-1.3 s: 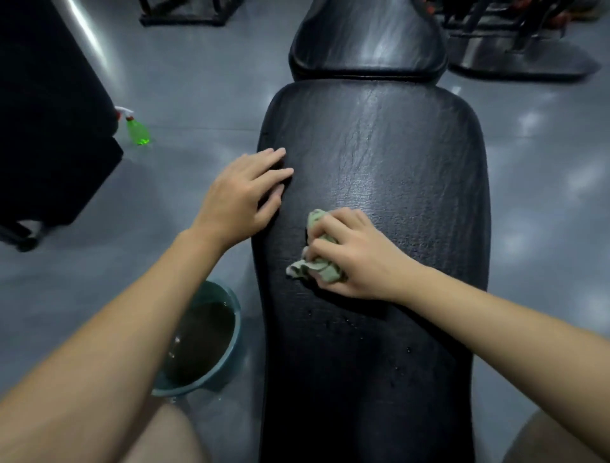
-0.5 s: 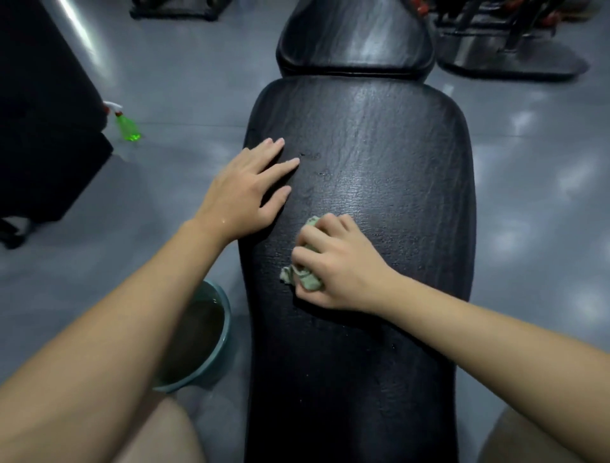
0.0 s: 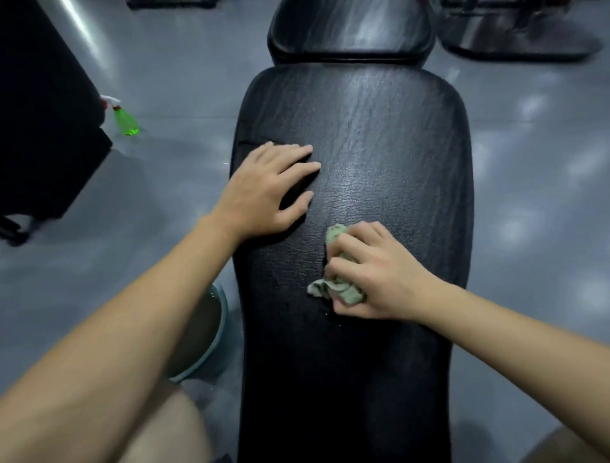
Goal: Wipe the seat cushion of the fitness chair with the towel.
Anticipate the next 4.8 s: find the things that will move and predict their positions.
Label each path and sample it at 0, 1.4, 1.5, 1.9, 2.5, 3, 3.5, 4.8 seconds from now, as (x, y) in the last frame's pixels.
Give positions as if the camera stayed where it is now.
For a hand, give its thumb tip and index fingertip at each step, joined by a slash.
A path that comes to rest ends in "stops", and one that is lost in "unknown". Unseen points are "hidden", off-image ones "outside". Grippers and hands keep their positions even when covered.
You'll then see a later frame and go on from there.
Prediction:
light green towel: (338, 274) (359, 203) (382, 184) (380, 185) (377, 187) (376, 194) (363, 218) (397, 281)
left hand: (308, 192)/(313, 164) (280, 159)/(288, 150) (281, 153)/(287, 148) (290, 149)/(284, 148) (286, 162)/(290, 153) (292, 160)/(292, 152) (270, 198)/(261, 185) (268, 290)/(246, 296)
right hand: (331, 291)/(337, 274) (347, 206)/(356, 199) (371, 185)/(382, 184) (369, 185)/(381, 186) (366, 188)/(381, 187) (368, 194)/(381, 192) (355, 222)/(366, 213) (392, 290)/(397, 275)

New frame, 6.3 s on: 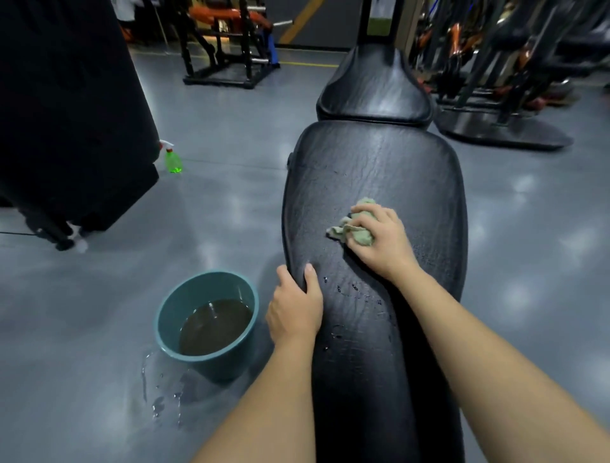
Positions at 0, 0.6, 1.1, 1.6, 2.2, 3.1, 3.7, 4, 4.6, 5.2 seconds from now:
light green towel: (355, 226) (324, 215) (367, 228) (429, 246) (431, 257) (282, 211) (424, 205) (382, 185) (352, 238) (413, 277)
left hand: (308, 266)/(291, 273) (308, 265)/(296, 282) (307, 265)/(295, 285) (307, 265)/(293, 284) (307, 268)/(293, 287) (306, 267)/(294, 282) (307, 265)/(295, 283) (305, 264)/(295, 282) (303, 264)/(292, 282) (304, 287)/(284, 298)
right hand: (348, 239)/(350, 230) (310, 222)/(321, 221) (359, 239)/(366, 230) (420, 260)/(422, 247) (422, 269)/(427, 257) (279, 233)/(280, 221) (414, 217)/(421, 207) (373, 190)/(382, 187) (349, 254)/(349, 240) (407, 292)/(407, 282)

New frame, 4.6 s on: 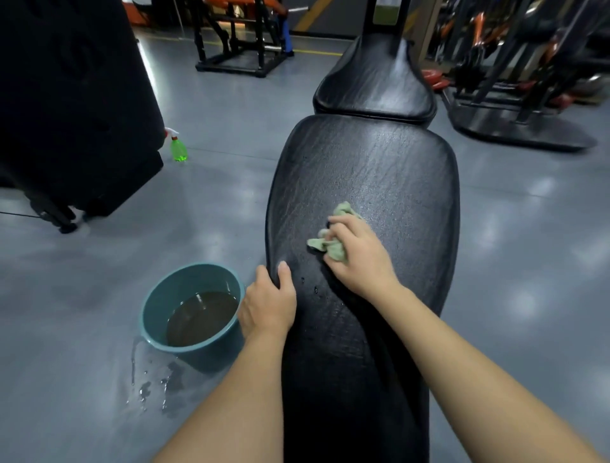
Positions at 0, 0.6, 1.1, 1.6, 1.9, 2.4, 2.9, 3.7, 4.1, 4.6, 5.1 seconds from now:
light green towel: (334, 239) (394, 283) (294, 237) (342, 270) (402, 280) (283, 238) (351, 275) (262, 256) (299, 269) (379, 298) (271, 262)
left hand: (282, 263)/(272, 280) (279, 287)/(262, 296) (281, 287)/(270, 305) (271, 288)/(273, 303) (271, 292)/(272, 306) (272, 289)/(272, 304) (270, 290)/(271, 304) (268, 290)/(270, 303) (268, 290)/(271, 304) (254, 318)/(261, 328) (260, 317)/(265, 330)
right hand: (329, 255)/(331, 241) (388, 297)/(388, 287) (290, 252)/(293, 245) (337, 292)/(343, 272) (397, 296)/(398, 283) (283, 252)/(277, 208) (346, 281)/(342, 253) (254, 263)/(247, 251) (295, 277)/(288, 258) (375, 307)/(368, 289) (265, 271)/(258, 254)

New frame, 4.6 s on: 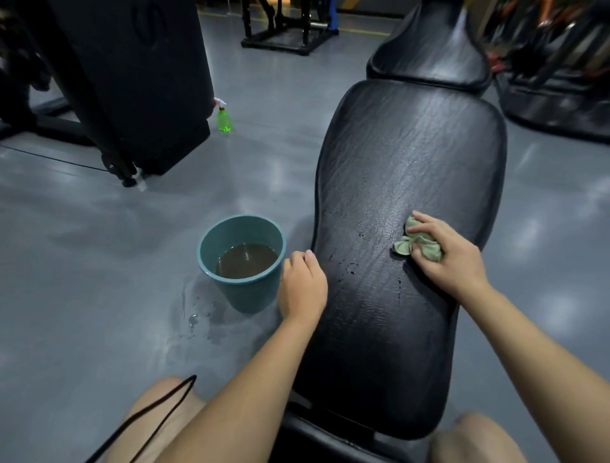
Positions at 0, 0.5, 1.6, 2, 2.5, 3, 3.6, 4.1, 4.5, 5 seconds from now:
light green towel: (418, 242) (322, 204) (398, 249) (312, 216) (382, 265) (375, 256) (320, 246) (401, 284) (329, 253) (346, 273)
left hand: (305, 250)/(308, 263) (309, 250)/(311, 264) (309, 247)/(312, 263) (305, 249)/(309, 260) (303, 248)/(310, 262) (305, 247)/(307, 258) (309, 258)/(303, 258) (311, 268)/(301, 281) (305, 271)/(303, 281) (303, 274)/(302, 288)
right hand: (413, 251)/(409, 234) (317, 212)/(312, 197) (385, 256)/(387, 230) (296, 228)/(299, 204) (380, 263)/(375, 239) (364, 253)/(362, 232) (321, 246)/(313, 235) (402, 283)/(395, 267) (319, 256)/(316, 248) (343, 277)/(338, 255)

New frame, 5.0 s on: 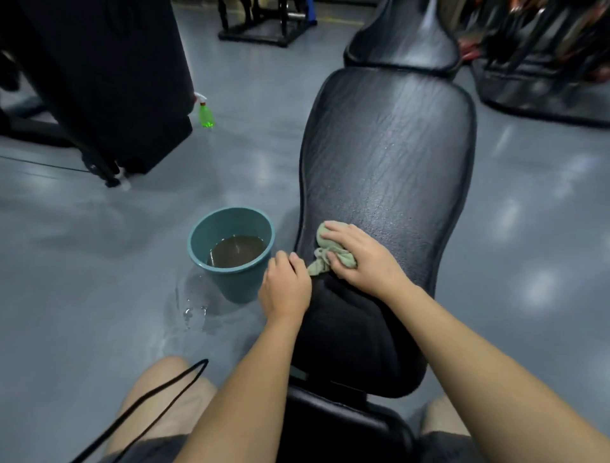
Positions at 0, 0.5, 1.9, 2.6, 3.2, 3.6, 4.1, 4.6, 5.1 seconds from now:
light green towel: (332, 250) (371, 259) (327, 264) (376, 281) (293, 253) (358, 286) (333, 272) (359, 287) (358, 282)
left hand: (292, 255)/(292, 268) (287, 265)/(287, 283) (283, 268)/(284, 281) (280, 271)/(284, 280) (281, 275)/(282, 283) (285, 269)/(284, 282) (290, 270)/(282, 276) (288, 271)/(283, 278) (296, 277)/(286, 278)
right hand: (329, 254)/(323, 235) (364, 264)/(362, 246) (323, 273)/(312, 256) (375, 288)/(371, 265) (290, 267)/(279, 248) (361, 301)/(353, 270) (328, 282)/(322, 263) (360, 302)/(351, 271) (352, 292)/(348, 269)

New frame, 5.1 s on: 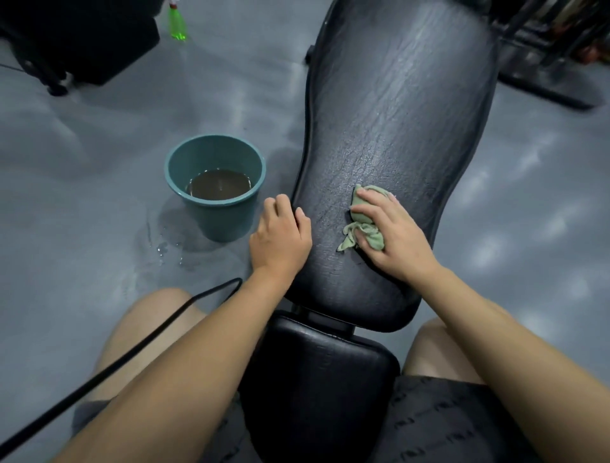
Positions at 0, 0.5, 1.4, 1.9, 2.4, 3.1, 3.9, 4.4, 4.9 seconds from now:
light green towel: (364, 221) (304, 208) (302, 214) (397, 254) (284, 240) (292, 249) (334, 262) (376, 290) (308, 273)
left hand: (300, 211)/(287, 213) (282, 164)/(280, 157) (312, 170)/(346, 152) (324, 182)/(345, 151) (323, 181)/(345, 149) (328, 193)/(346, 151) (329, 194)/(343, 151) (332, 190)/(341, 156) (337, 188)/(347, 154)
right hand: (357, 231)/(355, 208) (299, 224)/(293, 190) (304, 230)/(292, 199) (390, 266)/(390, 233) (292, 242)/(275, 221) (296, 269)/(276, 236) (318, 274)/(321, 255) (359, 299)/(369, 283) (270, 283)/(267, 269)

